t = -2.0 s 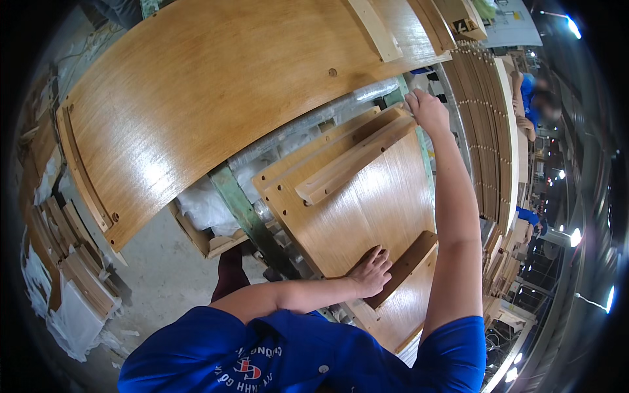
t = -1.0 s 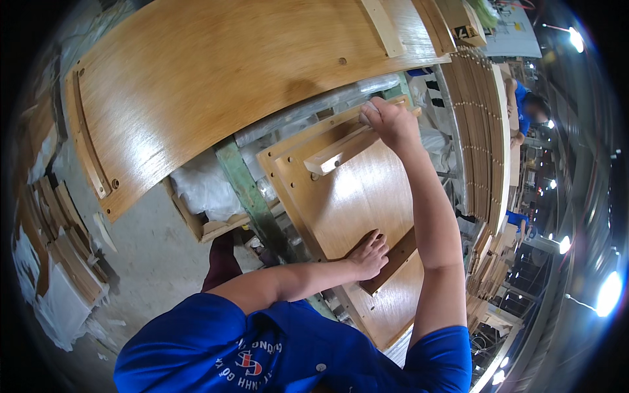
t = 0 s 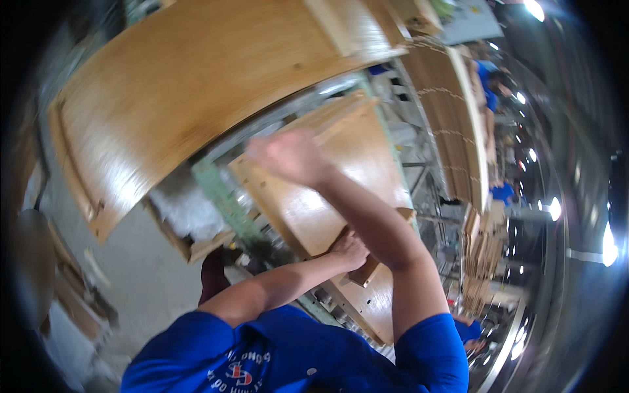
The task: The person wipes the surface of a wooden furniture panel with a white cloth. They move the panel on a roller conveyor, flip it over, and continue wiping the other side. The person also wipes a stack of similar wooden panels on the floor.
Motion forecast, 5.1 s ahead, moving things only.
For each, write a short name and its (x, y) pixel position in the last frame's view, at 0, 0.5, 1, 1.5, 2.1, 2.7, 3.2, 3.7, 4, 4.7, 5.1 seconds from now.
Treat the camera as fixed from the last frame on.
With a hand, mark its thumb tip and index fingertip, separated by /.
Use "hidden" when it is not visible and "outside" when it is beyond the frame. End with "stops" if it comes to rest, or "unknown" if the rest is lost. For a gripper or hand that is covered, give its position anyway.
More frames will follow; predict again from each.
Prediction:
small white cloth-like glue pouch: (258, 150) (299, 195) (380, 281) (365, 284) (324, 217) (263, 167) (277, 183) (288, 200) (310, 235) (333, 272) (348, 290)
left hand: (371, 251)/(374, 235) (360, 252)/(362, 245) (357, 242)/(362, 235) (346, 262)/(350, 260) (168, 274)/(169, 270) (166, 270)/(167, 266) (168, 271)/(168, 267) (166, 270)/(168, 267) (168, 268)/(169, 265) (180, 262)/(180, 258) (181, 265)/(181, 262)
right hand: (258, 155)/(264, 150) (300, 194)/(295, 185) (380, 288)/(377, 276) (373, 282)/(370, 279) (339, 214)/(327, 206) (269, 164)/(272, 157) (283, 181)/(284, 177) (293, 197)/(292, 195) (317, 233)/(315, 230) (341, 270)/(338, 267) (356, 290)/(352, 287)

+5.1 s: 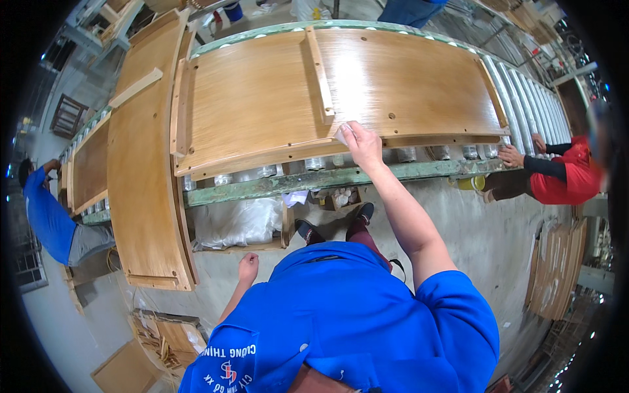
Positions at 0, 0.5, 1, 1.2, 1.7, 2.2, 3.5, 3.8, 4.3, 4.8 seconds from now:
small white cloth-like glue pouch: (342, 134) (404, 132) (414, 131) (433, 131) (469, 134) (476, 132) (503, 136) (482, 152) (462, 239) (486, 308)
left hand: (257, 255)/(257, 253) (269, 239)/(269, 238) (280, 233)/(279, 232) (288, 227)/(287, 227) (308, 217)/(306, 217) (317, 215)/(313, 214) (336, 206)/(329, 206) (337, 201)/(331, 198) (340, 239)/(335, 235) (397, 256)/(392, 250)
right hand: (344, 127)/(346, 128) (408, 125)/(408, 128) (419, 124)/(417, 127) (438, 125)/(435, 127) (476, 128)/(472, 131) (483, 128)/(479, 130) (510, 133)/(506, 138) (486, 155)/(484, 144) (465, 234)/(462, 229) (486, 310)/(490, 304)

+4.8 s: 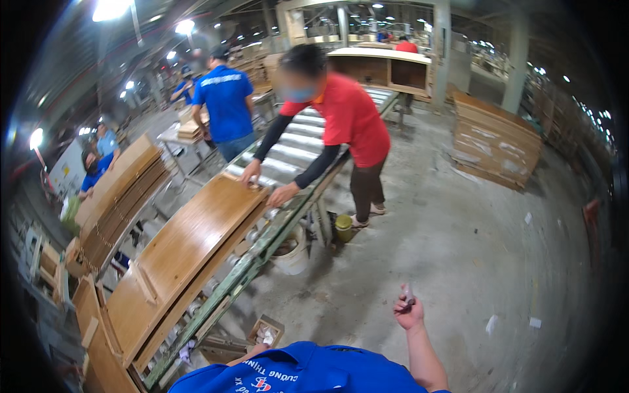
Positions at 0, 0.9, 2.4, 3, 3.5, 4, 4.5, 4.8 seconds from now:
small white cloth-like glue pouch: (408, 294) (528, 265) (531, 152) (495, 109) (463, 100) stops
left hand: (277, 345)/(276, 345) (426, 236)/(420, 237) (486, 148)/(485, 150) (480, 149)/(479, 153) (450, 124)/(449, 127) (462, 140)/(461, 144) (456, 132)/(455, 135) (459, 135)/(458, 138)
right hand: (413, 294)/(406, 286) (531, 267)/(528, 258) (533, 152)/(530, 148) (496, 107)/(494, 107) (462, 98)/(462, 100) (458, 102)/(458, 104) stops

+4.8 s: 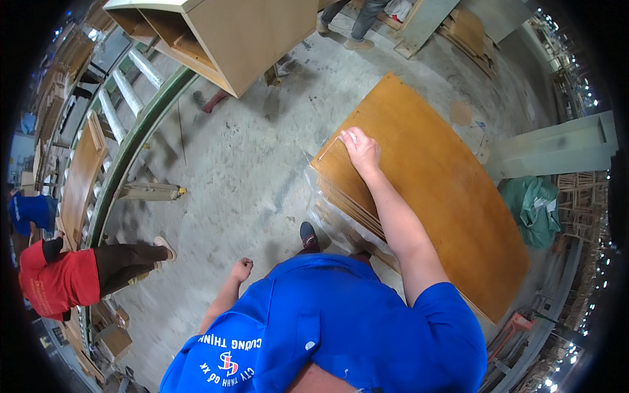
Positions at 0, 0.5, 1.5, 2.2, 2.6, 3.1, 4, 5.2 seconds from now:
small white cloth-like glue pouch: (346, 137) (363, 113) (394, 79) (406, 84) (406, 85) (442, 119) (476, 160) (509, 213)
left hand: (255, 258)/(255, 259) (258, 251)/(260, 250) (251, 252)/(251, 250) (251, 249)/(251, 248) (255, 247)/(256, 246) (267, 250)/(267, 250) (285, 252)/(283, 251) (342, 271)/(337, 267)
right hand: (343, 132)/(348, 133) (363, 108)/(368, 111) (393, 74)/(397, 80) (406, 78)/(410, 84) (408, 80)/(411, 86) (444, 113)/(445, 118) (479, 156)/(478, 159) (513, 210)/(510, 213)

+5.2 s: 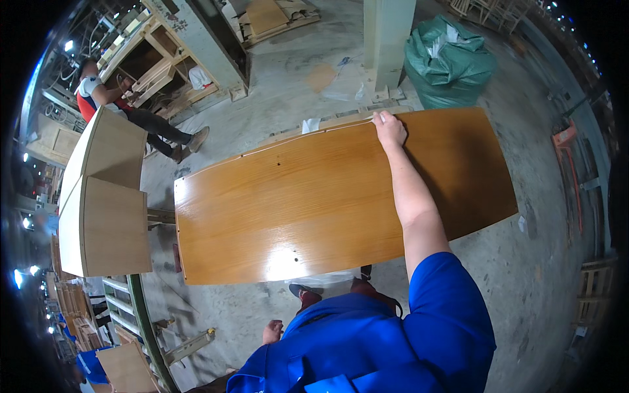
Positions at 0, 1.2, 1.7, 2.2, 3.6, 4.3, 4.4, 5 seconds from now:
small white cloth-like glue pouch: (377, 119) (456, 111) (477, 110) (484, 112) (503, 159) (516, 200) (516, 206) (525, 209)
left hand: (282, 321)/(282, 318) (306, 307)/(304, 306) (306, 291)/(305, 291) (309, 293)/(308, 291) (305, 290)/(306, 289) (308, 290)/(307, 288) (307, 289)/(306, 286) (305, 292)/(302, 292)
right hand: (374, 113)/(381, 115) (456, 104)/(459, 108) (477, 104)/(479, 108) (484, 106)/(486, 111) (507, 154)/(507, 158) (520, 194)/(522, 197) (520, 200)/(522, 203) (525, 208)/(525, 200)

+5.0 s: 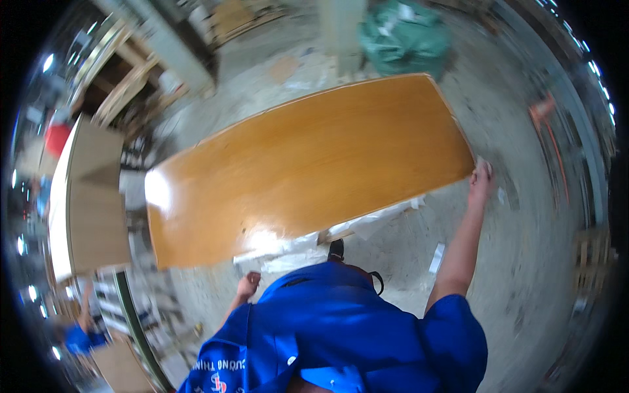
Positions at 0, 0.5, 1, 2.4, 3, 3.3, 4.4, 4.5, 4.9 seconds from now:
small white cloth-like glue pouch: (482, 165) (270, 197) (250, 224) (233, 142) (216, 126) (170, 246) outside outside outside
left hand: (263, 269)/(262, 271) (258, 326)/(260, 324) (272, 358)/(274, 356) (264, 335)/(266, 334) (271, 345)/(274, 343) (289, 362)/(290, 359) outside outside outside
right hand: (482, 163)/(482, 157) (272, 190)/(269, 187) (242, 221)/(249, 216) (225, 137)/(234, 135) (212, 121)/(207, 126) (166, 242)/(160, 248) outside outside outside

